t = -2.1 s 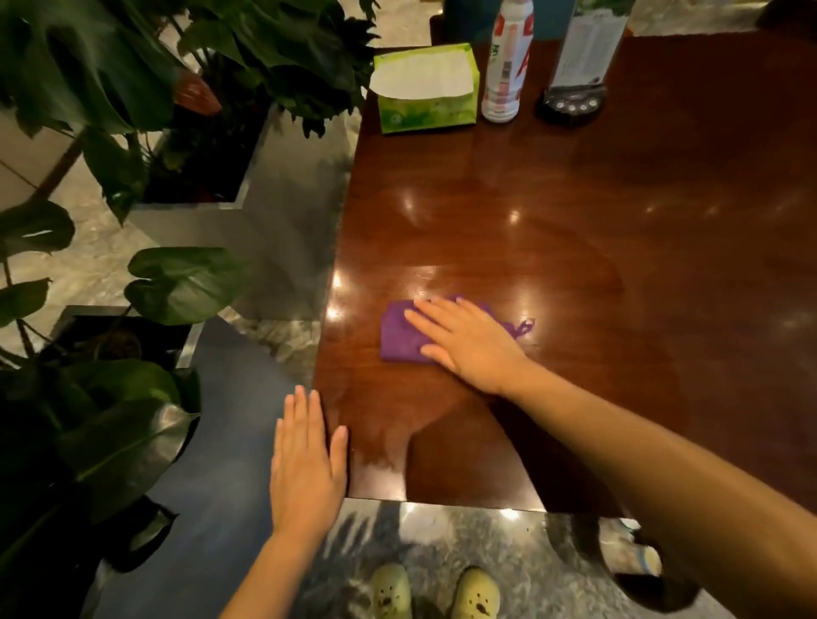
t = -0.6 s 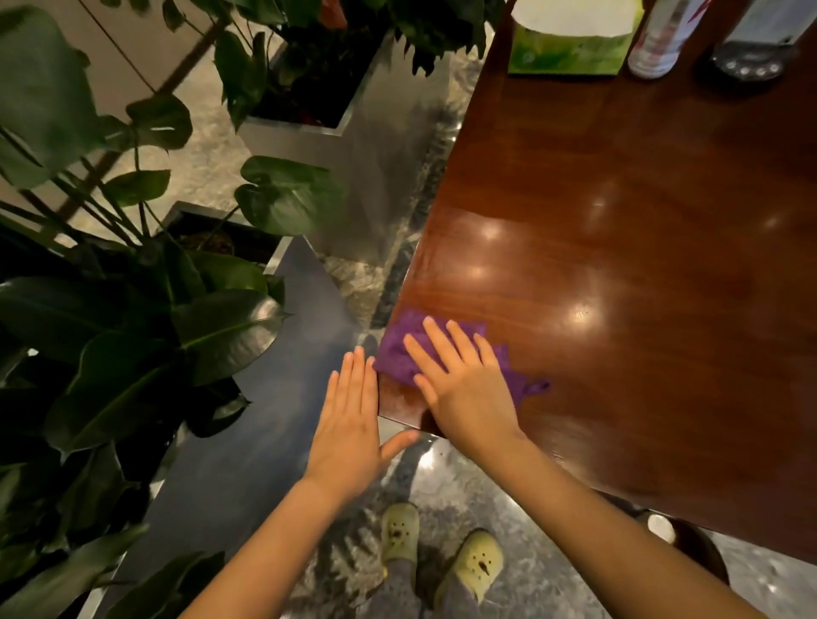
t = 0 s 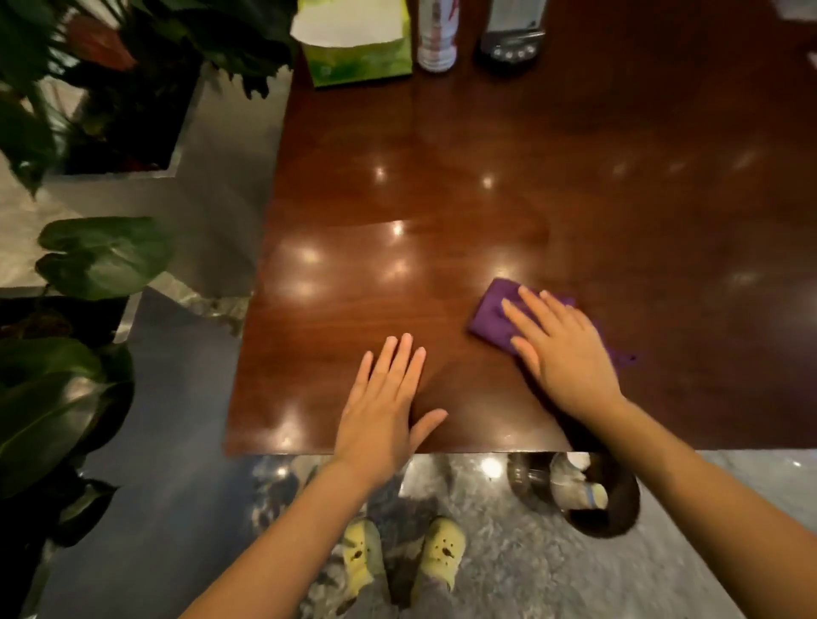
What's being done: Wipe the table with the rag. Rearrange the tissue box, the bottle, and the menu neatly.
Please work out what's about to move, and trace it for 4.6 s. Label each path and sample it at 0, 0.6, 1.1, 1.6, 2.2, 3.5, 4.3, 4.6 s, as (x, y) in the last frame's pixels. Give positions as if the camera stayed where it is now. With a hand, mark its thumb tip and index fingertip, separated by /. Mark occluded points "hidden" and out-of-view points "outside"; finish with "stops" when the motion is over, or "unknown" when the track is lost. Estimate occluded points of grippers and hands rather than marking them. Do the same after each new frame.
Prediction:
purple rag: (530, 325) (554, 394) (662, 410) outside outside outside hidden hidden
white bottle with red cap: (438, 28) (438, 28) (438, 28) (438, 28) (438, 28) (438, 28) (438, 28) (435, 10)
left hand: (442, 403)/(414, 349) (465, 401)/(433, 341) (600, 373)/(604, 361) outside outside (549, 108)/(503, 138) (360, 6)/outside (368, 56)/outside
right hand: (516, 341)/(510, 309) (517, 416)/(509, 375) (608, 414)/(621, 353) outside outside (668, 110)/(649, 121) outside outside

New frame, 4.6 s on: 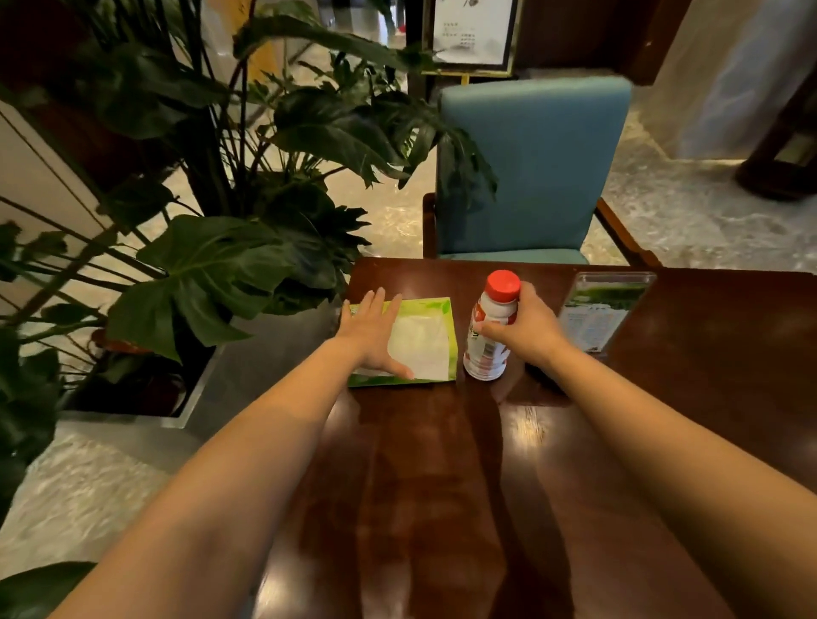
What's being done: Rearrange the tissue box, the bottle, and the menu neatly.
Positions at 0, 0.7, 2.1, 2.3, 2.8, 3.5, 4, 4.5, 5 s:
green tissue box: (402, 341) (398, 355) (377, 519) (378, 528) (371, 523) stops
white bottle with red cap: (492, 327) (499, 355) (516, 525) stops
clear menu stand with black base: (591, 327) (591, 327) (591, 327) (591, 327) (591, 327) (579, 330) (612, 413) (632, 493) (632, 496)
left hand: (414, 376)/(399, 293) (396, 381)/(403, 310) (364, 577)/(385, 452) (399, 615)/(410, 460) (444, 513)/(433, 446) (453, 530)/(428, 454) (456, 530)/(433, 448) (444, 517)/(432, 448) (455, 511)/(437, 447)
right hand: (475, 327)/(501, 288) (487, 362)/(505, 328) (514, 559)/(517, 482) (512, 561)/(515, 477) (598, 444)/(608, 368) (620, 293)/(610, 275) (661, 382)/(644, 359) (669, 477)/(645, 453) (669, 489)/(670, 488)

